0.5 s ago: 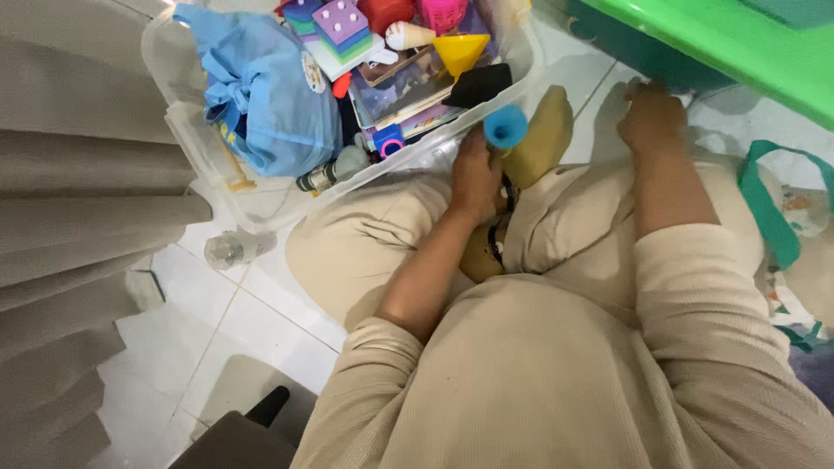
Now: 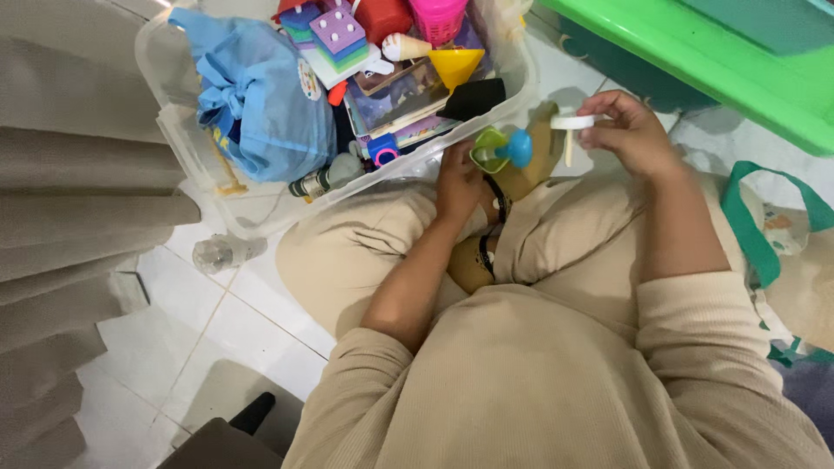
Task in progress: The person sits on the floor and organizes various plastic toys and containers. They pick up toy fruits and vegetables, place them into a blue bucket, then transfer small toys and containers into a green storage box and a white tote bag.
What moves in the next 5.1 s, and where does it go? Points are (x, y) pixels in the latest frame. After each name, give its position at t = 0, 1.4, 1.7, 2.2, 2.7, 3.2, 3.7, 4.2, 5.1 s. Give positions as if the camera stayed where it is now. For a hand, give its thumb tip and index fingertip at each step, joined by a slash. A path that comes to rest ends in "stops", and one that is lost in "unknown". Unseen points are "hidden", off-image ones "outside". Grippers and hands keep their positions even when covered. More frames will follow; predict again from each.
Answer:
white plastic disc with stick: (572, 124) (492, 124) (487, 139) (504, 144) stops
blue and green plastic toy cup: (504, 149) (517, 116) stops
toy ice cream cone: (405, 48) (405, 48) (405, 48) outside outside outside outside outside outside
left hand: (476, 167)/(473, 141) (482, 148)/(467, 120) (494, 177)/(484, 144) (498, 178)/(503, 168) (499, 193)/(503, 181) (600, 160)/(611, 135) outside outside outside
right hand: (586, 133)/(587, 109) (501, 152)/(501, 137) (503, 148)/(511, 132) (409, 41)/(395, 23) outside outside outside outside outside

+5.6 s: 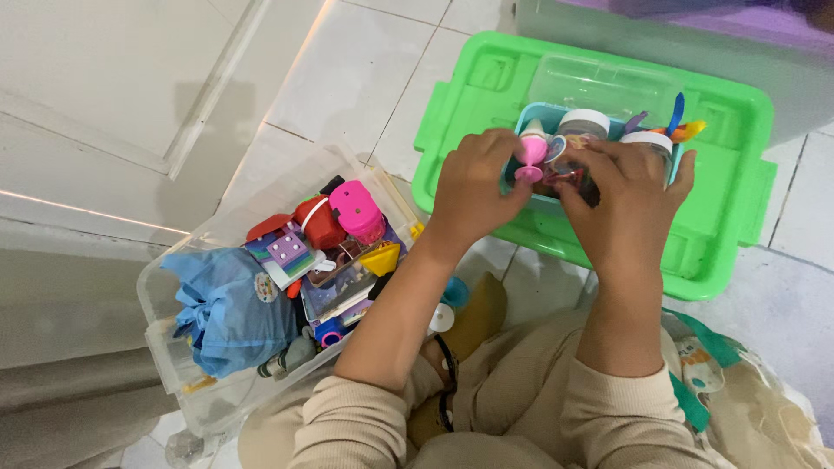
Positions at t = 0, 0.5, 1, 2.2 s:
toy ice cream cone: (533, 133) (532, 142) (517, 156) hidden
small pink toy goblet: (530, 156) (524, 168) (515, 177) hidden
left hand: (528, 178)/(524, 149) (519, 182)/(533, 154) (518, 217)/(518, 176) (333, 337)/(321, 326)
right hand: (564, 184)/(573, 160) (577, 190)/(583, 161) (580, 204)/(592, 170) (389, 286)/(379, 269)

